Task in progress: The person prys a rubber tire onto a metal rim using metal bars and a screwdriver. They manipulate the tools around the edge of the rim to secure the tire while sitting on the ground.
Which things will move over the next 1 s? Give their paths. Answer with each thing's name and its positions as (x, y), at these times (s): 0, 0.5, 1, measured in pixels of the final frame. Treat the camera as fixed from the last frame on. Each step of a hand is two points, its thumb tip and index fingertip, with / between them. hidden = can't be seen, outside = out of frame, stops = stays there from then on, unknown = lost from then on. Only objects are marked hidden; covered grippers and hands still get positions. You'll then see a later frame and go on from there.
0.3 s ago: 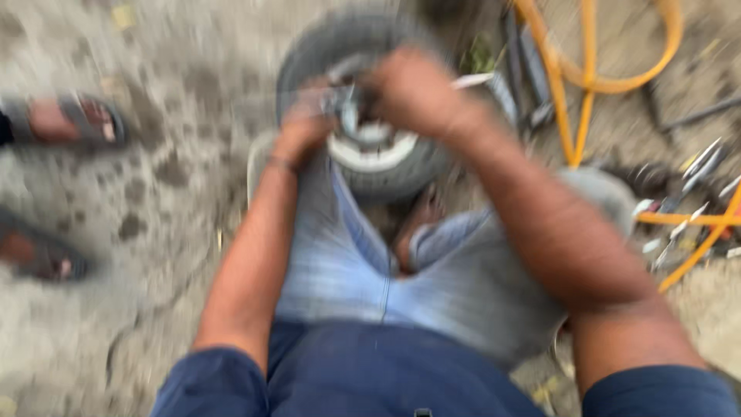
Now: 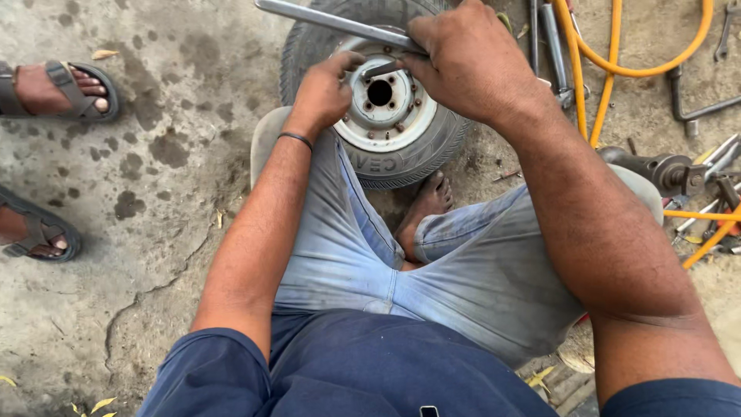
L-shaped metal socket wrench: (353, 28) (349, 43) (272, 98)
left hand: (345, 84)/(359, 61) (357, 110)/(367, 103) (235, 103)/(227, 92)
right hand: (404, 64)/(423, 53) (373, 89)/(379, 67) (351, 136)/(346, 115)

